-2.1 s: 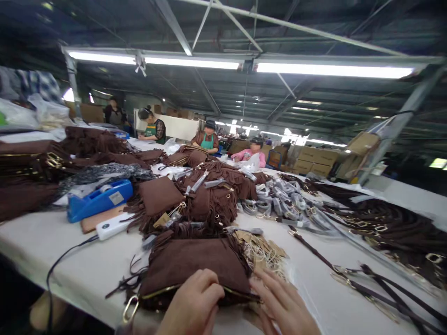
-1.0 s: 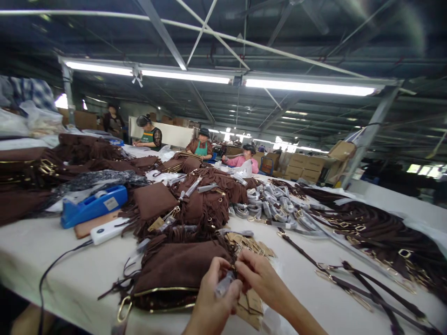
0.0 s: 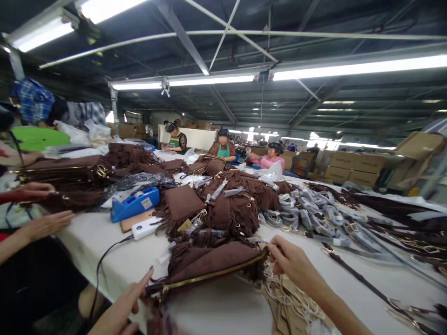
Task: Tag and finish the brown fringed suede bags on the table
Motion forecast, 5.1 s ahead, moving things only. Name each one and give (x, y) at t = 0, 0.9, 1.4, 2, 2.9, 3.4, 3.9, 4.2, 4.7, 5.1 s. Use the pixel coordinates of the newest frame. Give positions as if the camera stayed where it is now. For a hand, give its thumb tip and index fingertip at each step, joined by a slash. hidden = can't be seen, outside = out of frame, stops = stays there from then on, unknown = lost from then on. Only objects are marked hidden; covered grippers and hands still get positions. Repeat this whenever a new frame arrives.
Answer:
brown fringed suede bag: (208, 264) (184, 246) (174, 258) (186, 253) (190, 248) (187, 258) (187, 258) (183, 260) (178, 257) (178, 258)
kraft paper hang tag with string: hidden hidden hidden hidden (320, 245) (314, 242) hidden hidden hidden (273, 306)
left hand: (136, 313)/(153, 276) (226, 276)/(234, 265) (228, 265)/(234, 252) (227, 266)/(233, 263) (239, 259)/(245, 257) (302, 288)/(305, 283) (250, 303)/(250, 322) (232, 253)/(234, 262) (226, 265)/(232, 265) (226, 264)/(232, 265)
right hand: (269, 243)/(273, 253) (211, 186)/(213, 186) (300, 277)/(297, 284) (303, 291)/(302, 290) (320, 239)/(317, 244) (311, 234)/(310, 240) (255, 308)/(237, 284) (253, 264)/(255, 283) (244, 261)/(240, 267) (247, 264)/(239, 263)

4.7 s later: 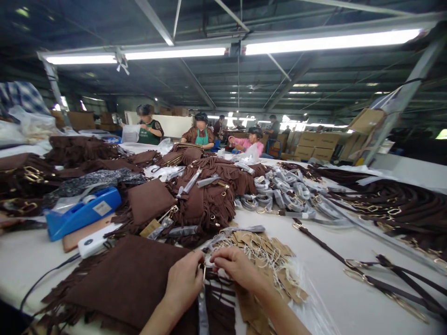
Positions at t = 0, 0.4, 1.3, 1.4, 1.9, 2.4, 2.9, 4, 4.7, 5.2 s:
kraft paper hang tag with string: hidden (245, 307) hidden hidden hidden hidden hidden (226, 286) (226, 289) (221, 286)
left hand: (196, 269)/(204, 267) (195, 269)/(203, 268) (194, 271)/(203, 266) (194, 271)/(203, 265) (192, 271)/(200, 266) (191, 271)/(199, 267) (194, 270)/(199, 267) (199, 243)/(202, 247) (202, 255)/(203, 261) (201, 253)/(200, 258)
right hand: (215, 262)/(211, 269) (218, 264)/(209, 265) (220, 260)/(219, 268) (218, 262)/(217, 271) (215, 268)/(211, 273) (215, 268)/(212, 275) (209, 266)/(208, 275) (203, 251)/(200, 255) (206, 252)/(203, 253) (206, 251)/(205, 255)

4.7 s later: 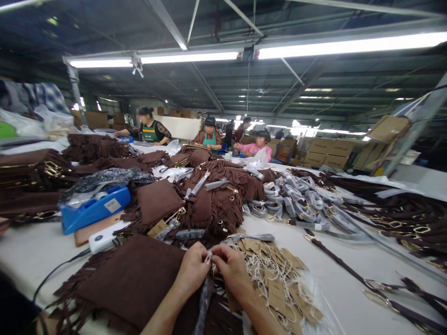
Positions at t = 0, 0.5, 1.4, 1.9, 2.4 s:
kraft paper hang tag with string: (233, 300) (228, 296) (217, 279) (215, 258) (216, 264)
left hand: (209, 261)/(210, 266) (208, 258)/(207, 263) (207, 256)/(207, 259) (200, 252)/(198, 252) (209, 263)/(218, 262)
right hand: (214, 258)/(210, 258) (214, 257)/(212, 261) (214, 260)/(213, 260) (215, 264)/(215, 263) (222, 268)/(214, 269)

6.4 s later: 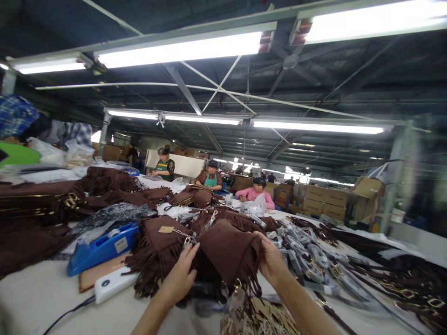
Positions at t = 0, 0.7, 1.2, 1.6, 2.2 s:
brown fringed suede bag: (227, 251) outside outside outside outside
left hand: (189, 273)/(199, 245) (177, 332)/outside outside outside outside
right hand: (252, 235)/(250, 236) (237, 311)/(230, 315) outside outside outside

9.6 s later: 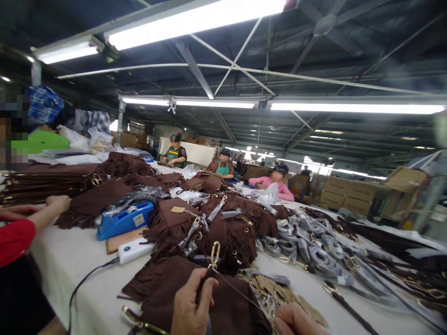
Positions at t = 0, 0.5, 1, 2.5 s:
brown fringed suede bag: (189, 300) (187, 299) (189, 299) (205, 312)
left hand: (212, 278)/(214, 283) (213, 279)/(216, 283) (229, 310)/(238, 291) (187, 284)/(184, 298)

